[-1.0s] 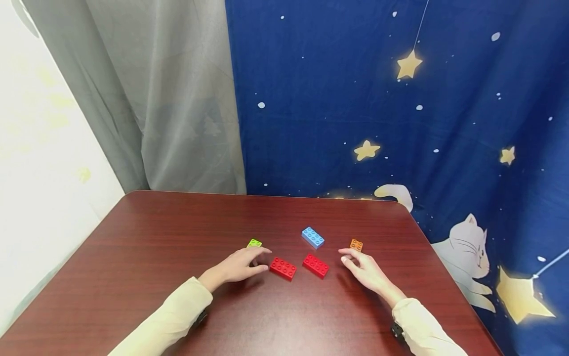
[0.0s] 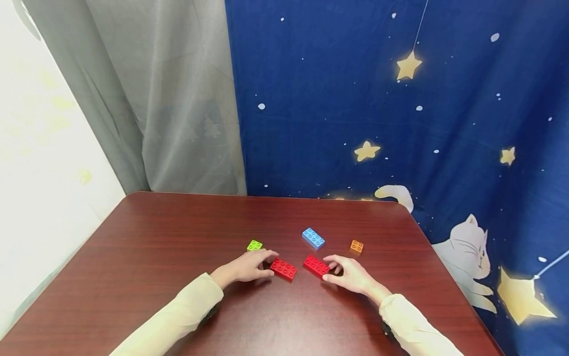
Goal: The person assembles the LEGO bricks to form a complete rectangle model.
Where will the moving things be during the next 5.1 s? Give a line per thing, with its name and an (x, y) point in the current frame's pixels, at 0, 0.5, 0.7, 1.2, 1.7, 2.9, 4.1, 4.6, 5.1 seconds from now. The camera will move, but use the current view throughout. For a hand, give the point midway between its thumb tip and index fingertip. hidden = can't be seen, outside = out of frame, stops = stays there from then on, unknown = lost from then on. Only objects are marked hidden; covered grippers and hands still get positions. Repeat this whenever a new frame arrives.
right hand: (319, 271) (316, 272) (315, 272) (317, 271) (320, 271) (319, 266) (318, 266) (317, 265) (319, 252)

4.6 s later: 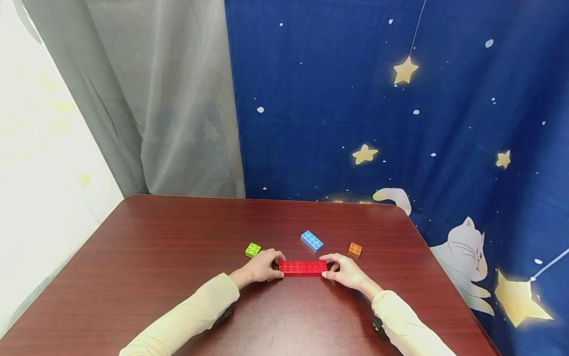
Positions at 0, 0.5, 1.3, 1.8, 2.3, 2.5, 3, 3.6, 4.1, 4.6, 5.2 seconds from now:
blue rectangular LEGO brick: (312, 240) (312, 240) (312, 240) (312, 240) (312, 241) (312, 242) (312, 241) (311, 243) (313, 245) (316, 248) (320, 249)
right hand: (316, 268) (318, 255) (316, 250) (311, 247) (310, 247) (311, 247) (310, 247) (312, 248) (315, 250) (318, 251) (323, 252)

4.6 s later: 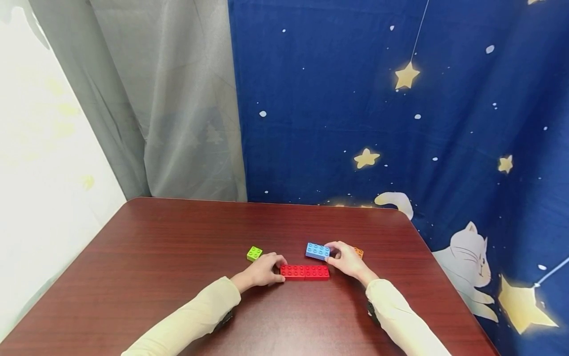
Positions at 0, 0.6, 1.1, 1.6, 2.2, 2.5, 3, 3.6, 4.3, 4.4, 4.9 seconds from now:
blue rectangular LEGO brick: (317, 252) (321, 253) (320, 258) (316, 264) (309, 269) stops
left hand: (280, 275) (280, 275) (280, 275) (280, 275) (280, 275) (280, 275) (280, 275) (290, 269) stops
right hand: (320, 255) (324, 255) (323, 260) (319, 265) (312, 270) (310, 270) stops

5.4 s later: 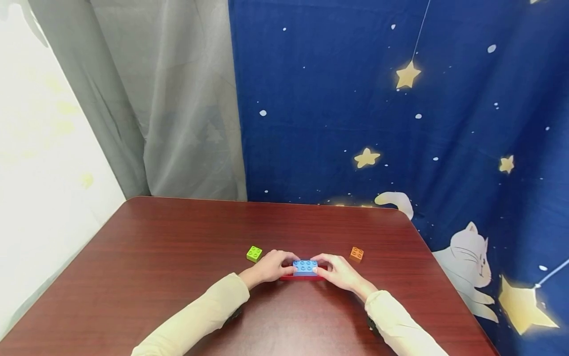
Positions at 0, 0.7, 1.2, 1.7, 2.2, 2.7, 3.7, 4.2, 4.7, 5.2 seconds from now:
right hand: (307, 267) (307, 267) (307, 268) (309, 268) (310, 268) (309, 267) (348, 247) (349, 252) (350, 255) (349, 258)

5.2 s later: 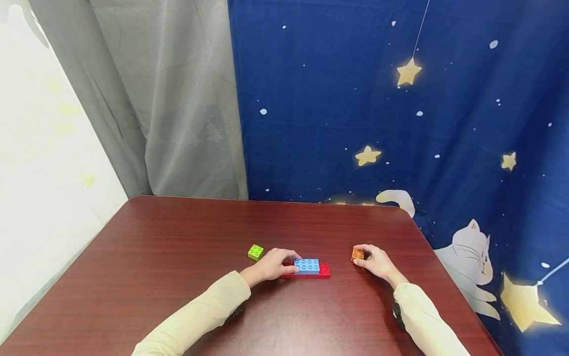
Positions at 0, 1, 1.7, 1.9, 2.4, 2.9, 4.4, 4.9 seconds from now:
orange square LEGO brick: (357, 254) (350, 260) (340, 263) (338, 264) (331, 265) (326, 264) stops
right hand: (350, 256) (343, 262) (332, 266) (329, 267) (322, 266) stops

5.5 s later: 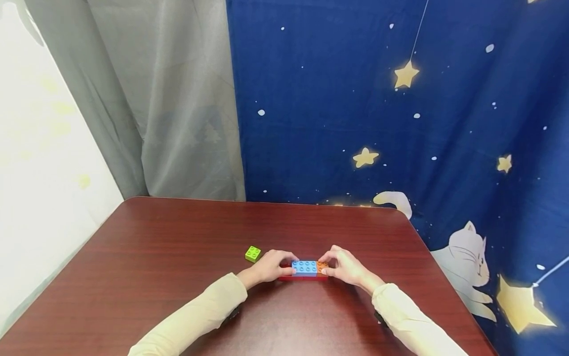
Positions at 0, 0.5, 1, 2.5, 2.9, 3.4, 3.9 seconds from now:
left hand: (292, 268) (293, 268) (293, 268) (292, 267) (281, 258) (267, 250) (258, 247)

